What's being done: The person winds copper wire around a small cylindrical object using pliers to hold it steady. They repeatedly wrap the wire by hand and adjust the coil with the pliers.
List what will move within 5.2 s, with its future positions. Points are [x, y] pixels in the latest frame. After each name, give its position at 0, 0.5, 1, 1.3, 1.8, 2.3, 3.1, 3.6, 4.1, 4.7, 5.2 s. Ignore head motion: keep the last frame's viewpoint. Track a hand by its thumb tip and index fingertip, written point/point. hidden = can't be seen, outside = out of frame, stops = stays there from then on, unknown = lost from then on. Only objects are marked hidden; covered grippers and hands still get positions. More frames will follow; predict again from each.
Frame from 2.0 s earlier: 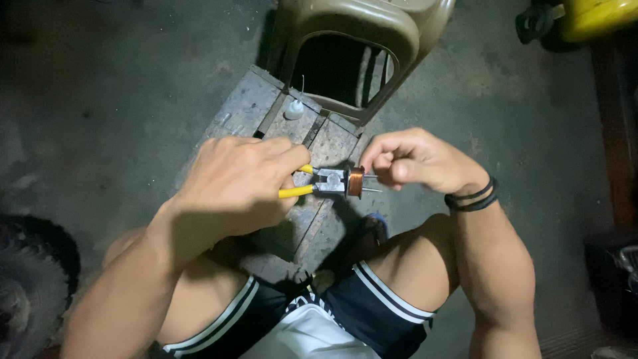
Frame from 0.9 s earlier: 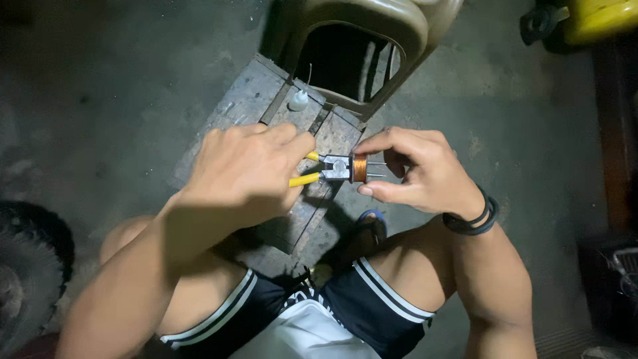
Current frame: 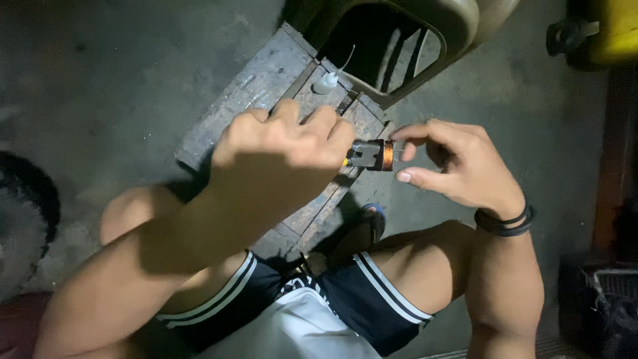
yellow-handled pliers: [357, 154] [353, 150] [341, 109] [359, 154] [334, 109] [369, 205] [347, 63] [349, 97] [388, 81] [401, 145] [387, 85]
small copper wire coil on bobbin: [388, 156] [384, 150] [380, 104] [407, 158] [366, 104] [407, 225] [389, 45] [380, 96] [434, 78] [440, 155] [429, 81]
left hand: [323, 122]/[316, 151] [296, 114]/[304, 141] [280, 92]/[288, 106] [323, 137]/[325, 145] [300, 101]/[301, 89] [336, 181]/[332, 198] [326, 93]/[338, 72] [319, 101]/[320, 91] [344, 89]/[367, 61] [369, 129]/[374, 125] [351, 89]/[361, 77]
right hand: [396, 178]/[392, 141] [415, 153]/[415, 150] [424, 162]/[421, 155] [410, 159]/[412, 163] [463, 174]/[454, 174] [487, 104]/[484, 112] [485, 130]/[482, 131] [596, 123]/[579, 122] [540, 124]/[598, 80] [461, 130]/[452, 125] [473, 126]/[458, 125]

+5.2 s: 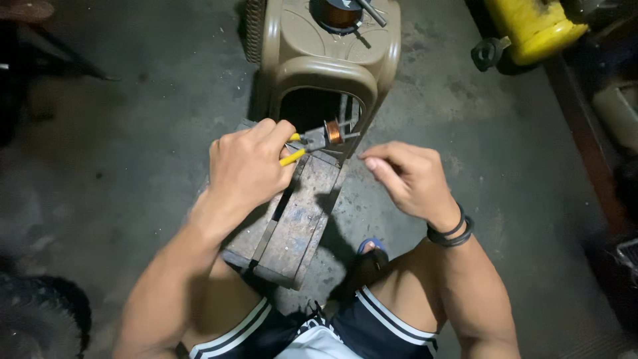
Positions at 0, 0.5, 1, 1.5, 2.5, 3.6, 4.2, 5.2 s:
yellow-handled pliers: [305, 144] [311, 152] [313, 160] [315, 165] [320, 216] [319, 178] [304, 154] [270, 127]
small copper wire coil on bobbin: [333, 133] [340, 145] [343, 155] [344, 163] [350, 227] [342, 172] [327, 144] [299, 104]
left hand: [281, 153]/[284, 144] [286, 157]/[290, 149] [288, 163]/[291, 157] [293, 166]/[296, 159] [312, 208]/[317, 218] [283, 189]/[291, 174] [264, 160]/[275, 155] [253, 144]/[255, 126]
right hand: [369, 154]/[360, 156] [385, 141]/[378, 149] [409, 135]/[399, 140] [392, 136]/[391, 148] [406, 176]/[404, 177] [502, 176]/[489, 181] [521, 192]/[507, 193] [523, 194]/[514, 195]

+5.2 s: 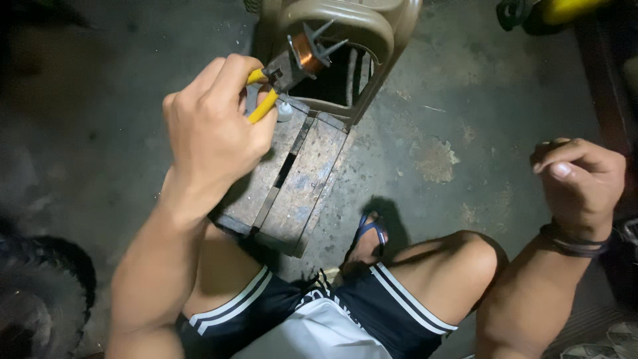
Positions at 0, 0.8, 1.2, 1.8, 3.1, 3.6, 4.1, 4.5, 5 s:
yellow-handled pliers: [274, 80] [313, 217] [283, 221] hidden [310, 234] [327, 229] [332, 206] [324, 162] [319, 141]
small copper wire coil on bobbin: [308, 53] [346, 233] [309, 238] hidden [343, 247] [363, 238] [366, 209] [352, 157] [352, 134]
left hand: [254, 100]/[256, 79] [292, 215]/[318, 222] [294, 236]/[307, 227] [149, 196]/[140, 184] [300, 241]/[313, 247] [308, 227]/[307, 240] [301, 208]/[304, 208] [294, 171]/[297, 160] [293, 149]/[298, 137]
right hand: [551, 167]/[540, 168] [514, 102]/[506, 112] [522, 109]/[516, 117] [603, 140]/[593, 143] [523, 172]/[525, 161] [413, 213]/[391, 132] [373, 181]/[365, 181] [375, 155]/[371, 154] [361, 165]/[358, 169]

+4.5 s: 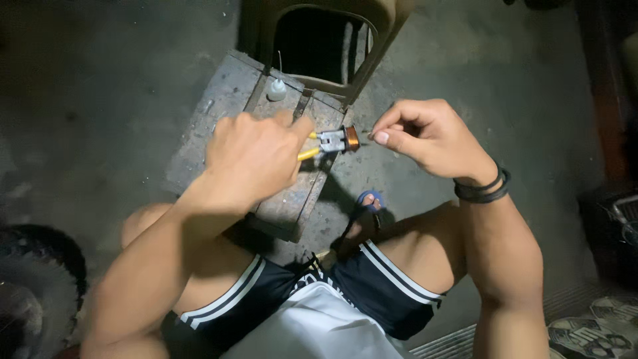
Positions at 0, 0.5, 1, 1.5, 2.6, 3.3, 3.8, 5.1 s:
yellow-handled pliers: [321, 144] [317, 121] [317, 128] [299, 103] [328, 183] [277, 69] [286, 131] [319, 161]
small copper wire coil on bobbin: [351, 139] [351, 113] [344, 123] [337, 95] [364, 193] [309, 53] [316, 120] [352, 165]
left hand: [290, 154]/[292, 142] [288, 130]/[294, 117] [296, 129]/[283, 121] [285, 113]/[292, 119] [311, 188]/[330, 182] [247, 76]/[243, 75] [286, 150]/[290, 151] [274, 157]/[285, 152]
right hand: [376, 136]/[372, 135] [360, 146]/[357, 151] [410, 53]/[403, 57] [405, 135]/[400, 142] [502, 54]/[499, 69] [594, 62]/[584, 70] [500, 76]/[493, 87] [376, 144]/[373, 149]

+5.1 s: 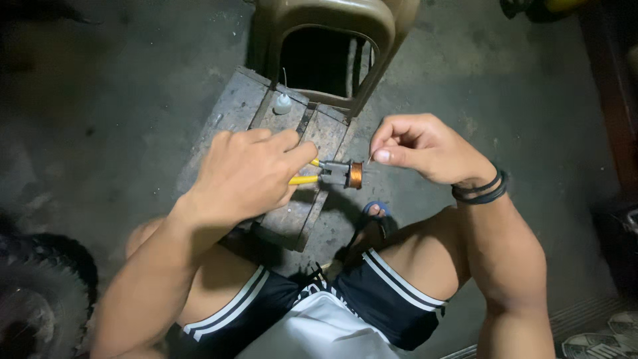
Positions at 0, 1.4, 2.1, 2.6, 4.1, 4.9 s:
yellow-handled pliers: [323, 172] [306, 217] [245, 64] [330, 210] [320, 144] [333, 180]
small copper wire coil on bobbin: [355, 175] [344, 233] [270, 41] [366, 222] [358, 133] [370, 179]
left hand: [280, 167]/[290, 162] [287, 208]/[330, 216] [222, 81]/[212, 80] [314, 213]/[321, 211] [305, 159]/[306, 134] [294, 173]/[302, 175]
right hand: [377, 154]/[375, 159] [401, 116]/[404, 127] [420, 181]/[420, 187] [443, 67]/[441, 75] [383, 179]/[392, 73] [371, 133]/[371, 136]

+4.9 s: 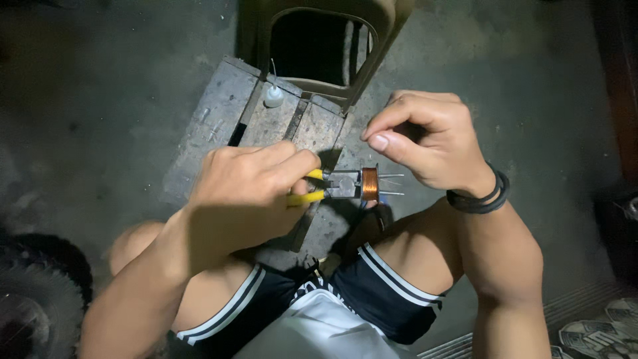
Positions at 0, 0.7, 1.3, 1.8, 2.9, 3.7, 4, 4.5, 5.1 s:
yellow-handled pliers: [329, 184] [320, 178] [306, 196] [187, 152] [292, 145] [279, 154] [279, 159] [280, 161] [298, 168]
small copper wire coil on bobbin: [369, 183] [357, 174] [337, 197] [207, 137] [329, 137] [321, 146] [323, 152] [324, 155] [338, 163]
left hand: [286, 178]/[295, 180] [280, 191]/[291, 170] [268, 205]/[283, 197] [209, 173]/[208, 168] [244, 153]/[258, 133] [231, 144]/[258, 135] [225, 148]/[257, 145] [228, 149]/[259, 143] [249, 162]/[261, 159]
right hand: [370, 134]/[370, 137] [385, 68]/[392, 81] [444, 45]/[444, 56] [444, 103]/[439, 103] [482, 60]/[494, 33] [367, 173]/[368, 170] [375, 181]/[374, 178] [388, 173]/[385, 170] [401, 126]/[402, 125]

